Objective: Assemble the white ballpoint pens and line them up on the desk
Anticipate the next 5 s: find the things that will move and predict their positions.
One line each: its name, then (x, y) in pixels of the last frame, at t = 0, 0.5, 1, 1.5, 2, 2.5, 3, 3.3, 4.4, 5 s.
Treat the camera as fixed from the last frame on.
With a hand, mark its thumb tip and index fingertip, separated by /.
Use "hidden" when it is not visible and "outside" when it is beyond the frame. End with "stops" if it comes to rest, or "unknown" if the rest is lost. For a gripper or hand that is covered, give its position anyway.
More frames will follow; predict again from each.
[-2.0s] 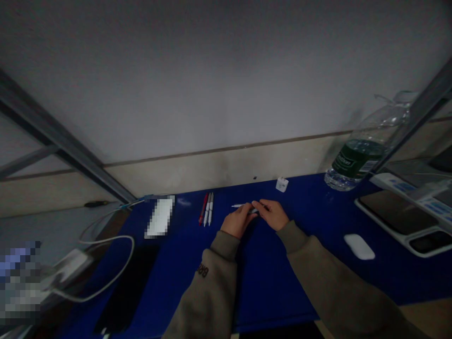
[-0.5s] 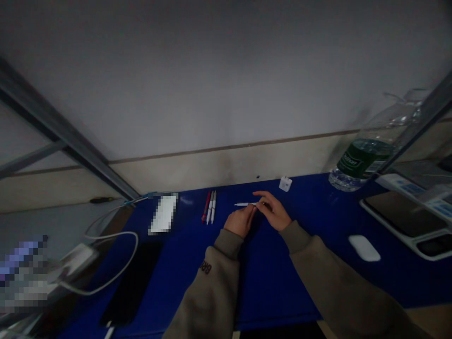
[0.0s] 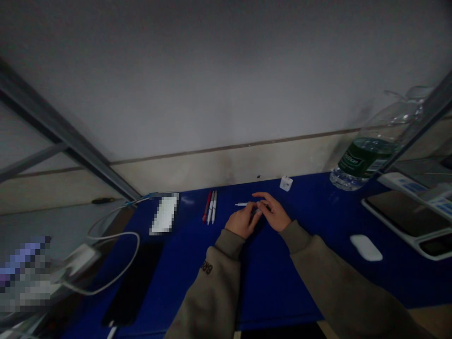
white ballpoint pen: (256, 209) (257, 209) (260, 207) (236, 205) (267, 195) (281, 211) stops
left hand: (260, 214)/(258, 208) (259, 213)/(259, 211) (260, 216)/(261, 210) (229, 193)/(233, 196) (259, 205)/(260, 208) (241, 201)/(241, 208) (176, 211)/(160, 204) (177, 211)/(165, 205) (241, 204)/(239, 209) (244, 208)/(242, 214)
right hand: (258, 205)/(253, 196) (258, 206)/(253, 197) (259, 202)/(257, 191) (248, 221)/(244, 198) (276, 190)/(270, 191) (295, 189)/(294, 204) (295, 189)/(292, 203) (295, 188)/(292, 204) (294, 190)/(293, 204) (293, 191)/(292, 205)

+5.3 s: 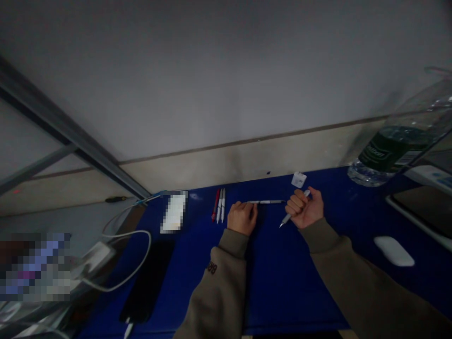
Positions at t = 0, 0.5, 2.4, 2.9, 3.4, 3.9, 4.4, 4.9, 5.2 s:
left hand: (256, 206)/(254, 212) (261, 209)/(257, 216) (170, 218)/(158, 227) (171, 219)/(157, 225) unknown

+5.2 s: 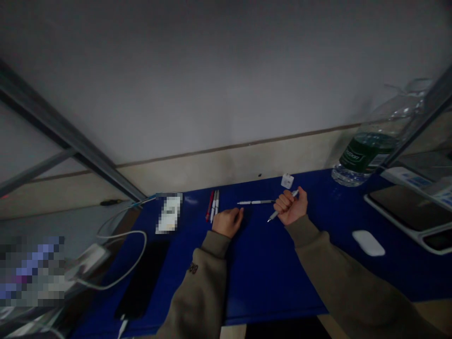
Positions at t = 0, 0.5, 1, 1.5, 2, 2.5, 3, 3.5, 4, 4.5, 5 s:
white ballpoint pen: (282, 207) (282, 208) (283, 207) (289, 196) (253, 208) (258, 208) (243, 200) (231, 203) (224, 201) (221, 200) (219, 206)
left hand: (243, 212)/(237, 219) (244, 213)/(238, 221) (244, 213)/(239, 221) (248, 215)/(244, 222) (249, 213)/(250, 213) (253, 219)/(256, 210) (242, 212)/(241, 209) (232, 209)/(229, 213) (226, 205)/(222, 209) (226, 204)/(222, 204) (247, 214)/(251, 208)
right hand: (298, 188)/(294, 202) (298, 188)/(295, 203) (300, 187)/(297, 203) (297, 185)/(283, 200) (255, 212)/(251, 211) (263, 200)/(264, 199) (262, 199)/(261, 196) (263, 198)/(261, 201) (262, 200)/(262, 204) (261, 208)/(262, 202) (255, 212)/(251, 210)

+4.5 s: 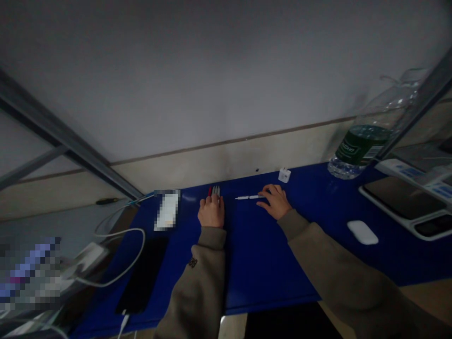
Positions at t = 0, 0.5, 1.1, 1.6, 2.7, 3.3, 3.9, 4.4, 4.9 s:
white ballpoint pen: (252, 197) (249, 203) (246, 204) (246, 205) (243, 207) (234, 204) (236, 204) (237, 206) (245, 206)
translucent gray pen grip section: hidden hidden hidden hidden (254, 201) (267, 185) (285, 184) stops
left hand: (224, 199)/(220, 199) (245, 208)/(248, 203) (244, 205)/(242, 206) (244, 207)/(243, 208) (247, 208)/(242, 210) (239, 201)/(235, 217) (240, 201)/(241, 210) (243, 204)/(243, 211) (248, 208)/(246, 208)
right hand: (259, 202)/(259, 196) (252, 207)/(248, 205) (253, 202)/(255, 207) (253, 201)/(248, 200) (255, 201)/(252, 200) (269, 186)/(267, 183) (282, 186)/(284, 187) (278, 185)/(284, 185) (257, 194)/(253, 196)

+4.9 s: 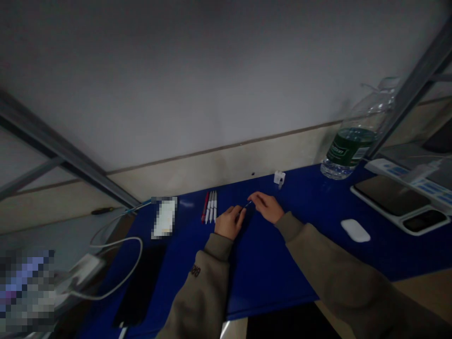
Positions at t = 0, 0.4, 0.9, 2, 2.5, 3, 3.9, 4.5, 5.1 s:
right hand: (253, 197)/(249, 200) (245, 207)/(240, 205) (255, 197)/(252, 198) unknown

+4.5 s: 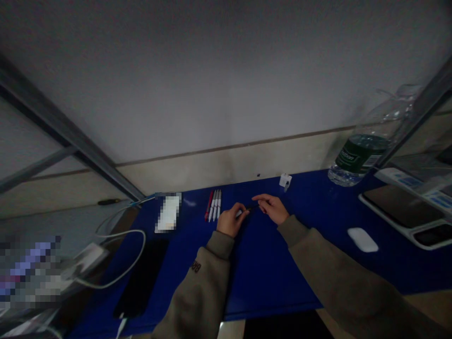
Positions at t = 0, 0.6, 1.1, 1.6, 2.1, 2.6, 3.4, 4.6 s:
left hand: (248, 211)/(245, 211) (248, 212)/(246, 212) (249, 213)/(245, 212) (250, 213)/(246, 212) (250, 214)/(247, 212) (249, 215)/(248, 217) (252, 219)/(247, 218) (246, 211)/(240, 220)

